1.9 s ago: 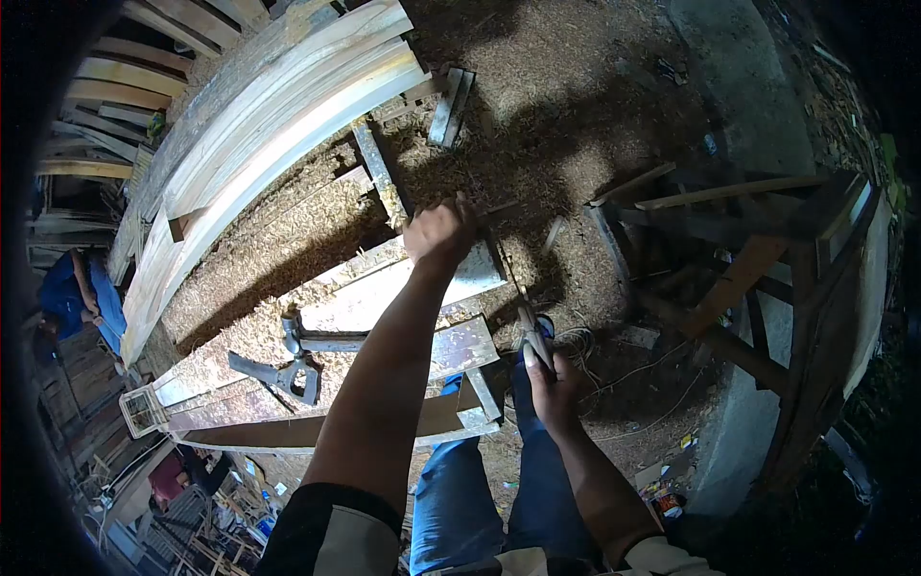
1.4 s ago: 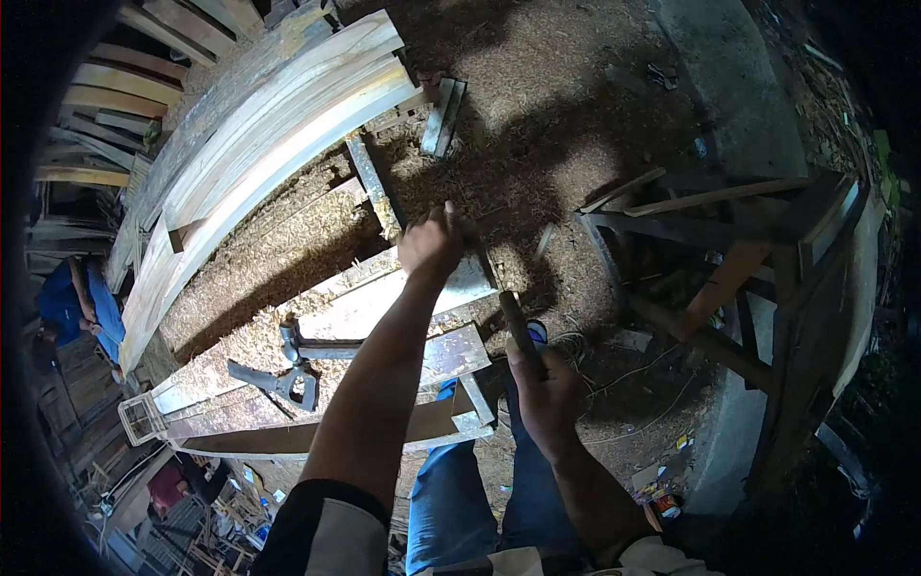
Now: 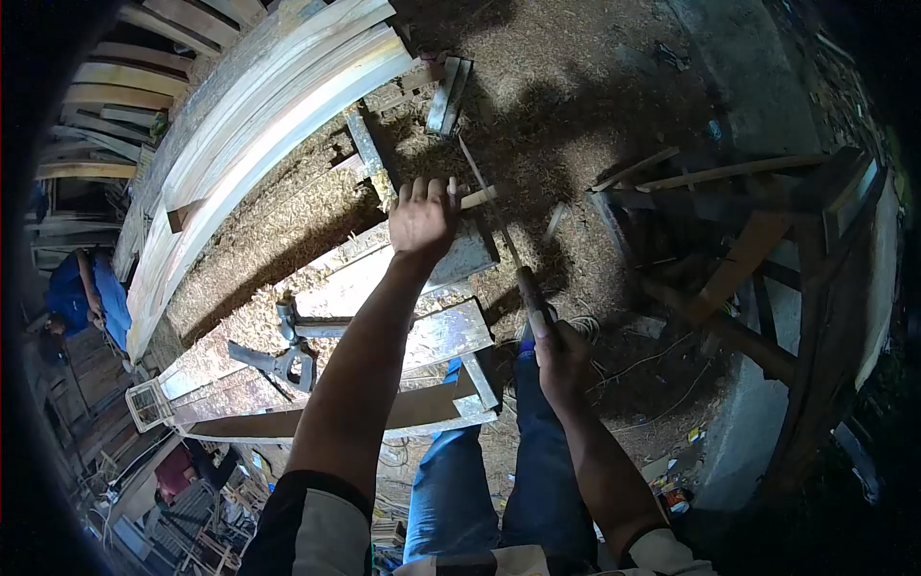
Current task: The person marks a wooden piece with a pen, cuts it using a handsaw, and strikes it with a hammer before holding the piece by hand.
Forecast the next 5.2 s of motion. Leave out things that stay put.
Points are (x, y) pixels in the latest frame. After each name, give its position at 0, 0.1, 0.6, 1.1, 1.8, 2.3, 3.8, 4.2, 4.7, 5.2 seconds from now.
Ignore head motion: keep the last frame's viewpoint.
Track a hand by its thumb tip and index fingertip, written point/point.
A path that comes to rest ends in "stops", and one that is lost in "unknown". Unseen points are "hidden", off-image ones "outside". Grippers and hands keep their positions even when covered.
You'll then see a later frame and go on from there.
long handsaw with brown handle: (515, 256) (512, 257) (508, 264) (506, 257) (504, 259) (505, 265) (505, 268) (500, 250) (498, 258) (499, 233)
left hand: (452, 189)/(435, 189) (452, 187)/(435, 189) (449, 185)/(426, 182) (446, 177)/(437, 205) (451, 179)/(444, 209) (456, 202)/(452, 188) (472, 199)/(446, 213) (449, 185)/(444, 212) stops
right hand: (540, 322)/(539, 348) (534, 322)/(533, 347) (526, 327)/(528, 349) (526, 323)/(529, 345) (521, 327)/(524, 345) (523, 332)/(528, 355) (522, 329)/(519, 343) (517, 310)/(515, 330) (509, 318)/(512, 338) (516, 289)/(521, 325)

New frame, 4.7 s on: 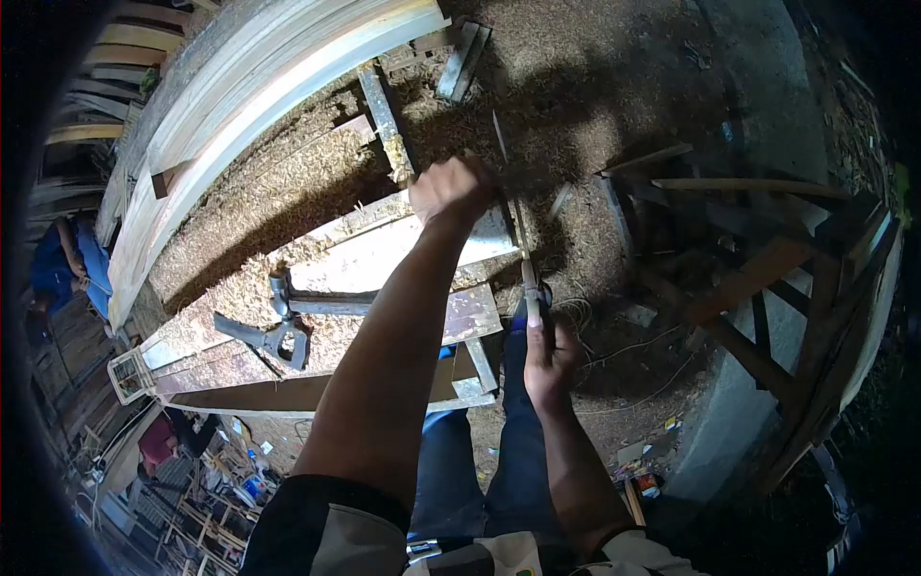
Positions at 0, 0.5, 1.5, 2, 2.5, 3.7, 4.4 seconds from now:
long handsaw with brown handle: (525, 248) (530, 222) (520, 217) (521, 217) (522, 225) (512, 214) (516, 224)
right hand: (534, 313)/(532, 331) (544, 283)/(545, 320) (526, 286)/(521, 288) (532, 281)/(529, 301) (537, 297)/(529, 304) (521, 274)/(520, 299) (523, 287)/(524, 296)

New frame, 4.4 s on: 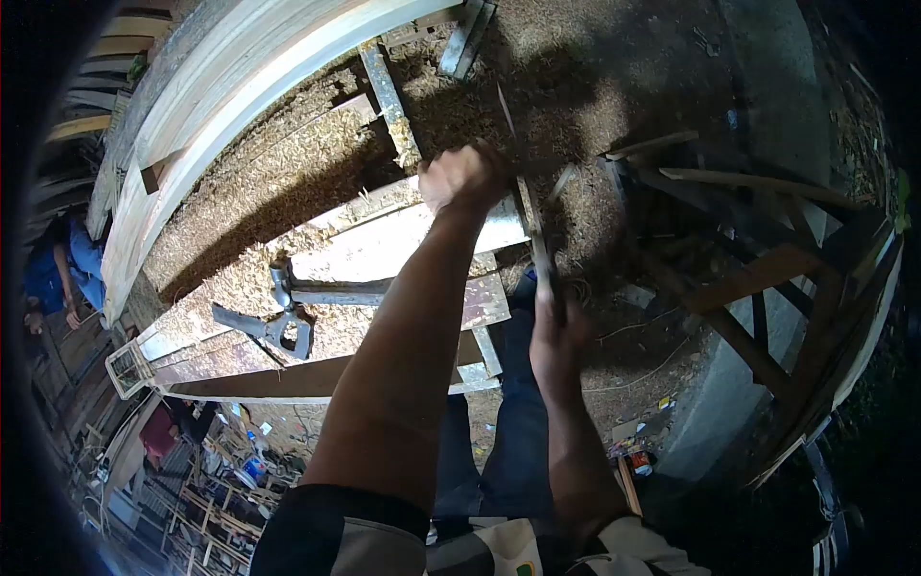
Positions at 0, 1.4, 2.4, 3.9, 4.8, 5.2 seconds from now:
long handsaw with brown handle: (532, 219) (545, 244) (539, 210) (548, 232) (540, 225) (542, 223)
left hand: (488, 151)/(479, 176) (488, 151)/(474, 173) (495, 155)/(476, 170) (512, 148)/(472, 168) (500, 129)/(468, 161) (496, 132)/(471, 163)
right hand: (540, 284)/(538, 291) (555, 323)/(546, 321) (551, 264)/(548, 286) (560, 295)/(560, 327) (554, 296)/(550, 319) (555, 289)/(549, 313)

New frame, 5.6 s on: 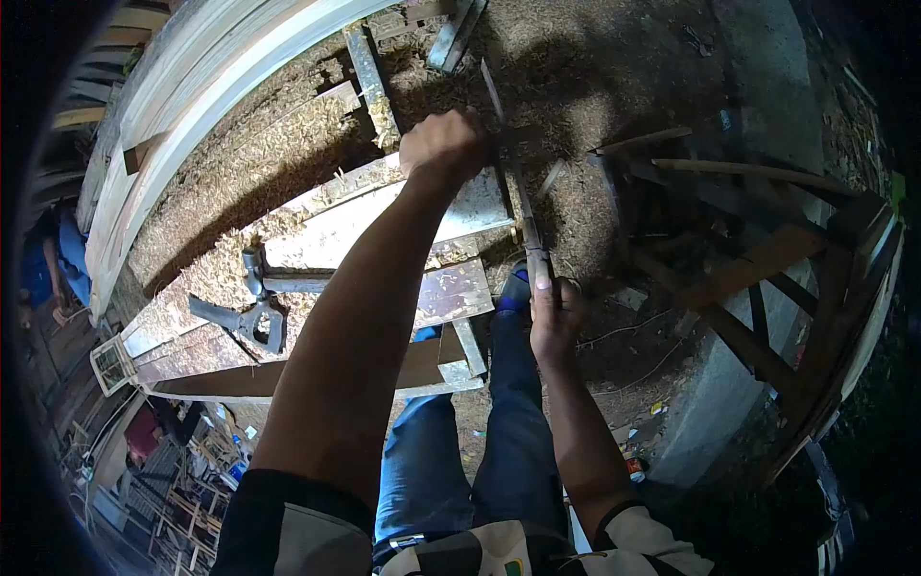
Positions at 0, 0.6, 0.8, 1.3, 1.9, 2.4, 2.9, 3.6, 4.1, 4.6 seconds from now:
long handsaw with brown handle: (525, 202) (524, 207) (523, 199) (520, 176) (516, 163) (517, 180) (527, 207) (521, 182) (520, 184) (522, 194)
left hand: (483, 111)/(459, 144) (477, 128)/(455, 137) (480, 128)/(462, 143) (478, 132)/(463, 142) (490, 132)/(464, 144) (481, 128)/(465, 145) (475, 126)/(458, 142) (487, 131)/(461, 147) (478, 126)/(460, 147) (477, 133)/(460, 148)
right hand: (541, 276)/(532, 295) (539, 279)/(528, 284) (535, 269)/(527, 289) (531, 249)/(526, 265) (532, 237)/(520, 246) (534, 243)/(527, 260) (543, 276)/(534, 295) (528, 258)/(524, 263) (531, 268)/(527, 271) (533, 272)/(530, 269)

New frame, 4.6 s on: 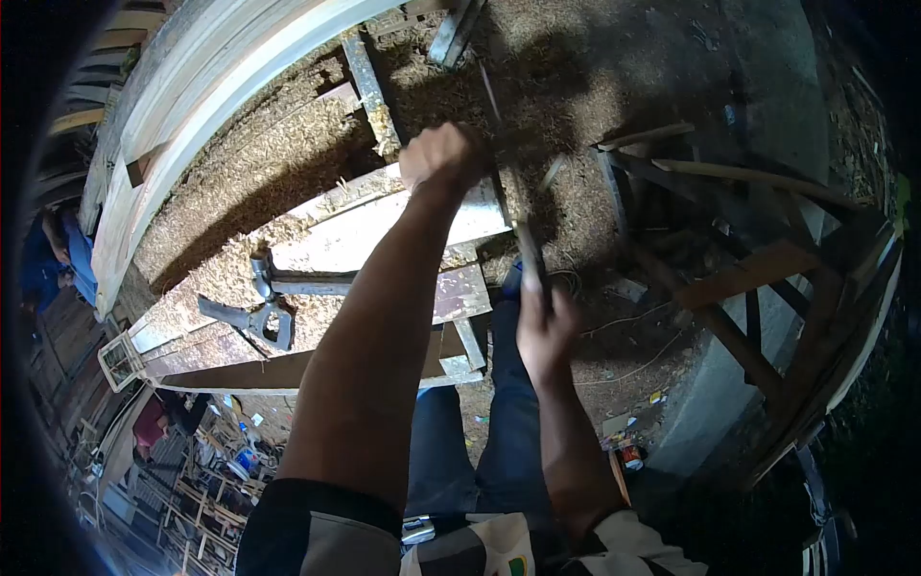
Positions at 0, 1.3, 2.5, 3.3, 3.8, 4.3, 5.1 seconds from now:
long handsaw with brown handle: (518, 206) (530, 218) (523, 220) (520, 221) (515, 216) (514, 227) (522, 229)
left hand: (475, 144)/(459, 157) (482, 132)/(455, 124) (483, 169)/(464, 156) (483, 151)/(454, 155) (493, 155)/(462, 161) (488, 141)/(454, 162) (480, 147)/(456, 163)
right hand: (527, 282)/(525, 278) (536, 285)/(534, 302) (535, 283)/(541, 317) (529, 282)/(528, 305) (522, 283)/(516, 303) (524, 292)/(522, 320) (534, 299)/(532, 320)

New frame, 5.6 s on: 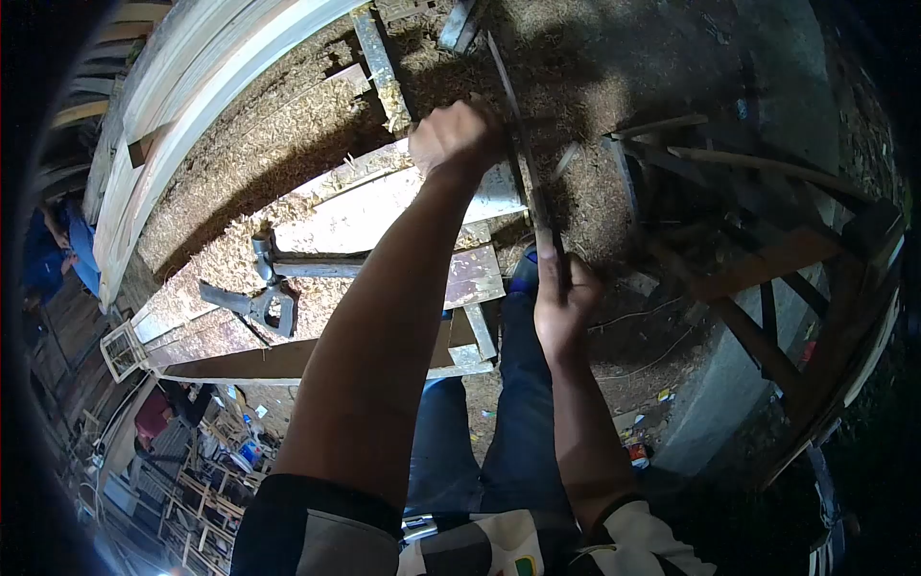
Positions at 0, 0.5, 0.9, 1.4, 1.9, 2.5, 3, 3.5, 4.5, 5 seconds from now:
long handsaw with brown handle: (535, 180) (534, 185) (531, 173) (564, 161) (519, 184) (409, 175) (428, 163) stops
small wooden stick: (505, 128) (509, 131) (505, 131) (514, 139) (398, 167) (338, 319) (394, 343) (455, 345) (470, 314) (469, 315)
ball-peen hammer: (294, 266) (294, 266) (294, 266) (294, 266) (294, 266) (294, 266) (281, 287) (501, 338) (517, 364) (521, 362)
left hand: (488, 117)/(474, 141) (480, 103)/(474, 138) (483, 99)/(471, 136) (494, 142)/(483, 118) (390, 198)/(382, 181) (338, 343)/(346, 334) (392, 368)/(407, 369) (457, 371)/(471, 372) (468, 340)/(464, 337) (465, 339)/(454, 335)
right hand: (545, 251)/(536, 259) (539, 251)/(534, 263) (533, 246)/(521, 270) (566, 245)/(550, 262) (505, 295)/(517, 306) (350, 290)/(358, 274) (315, 299)/(322, 269) (521, 377)/(534, 363) (553, 381)/(565, 378) (553, 367)/(561, 360)

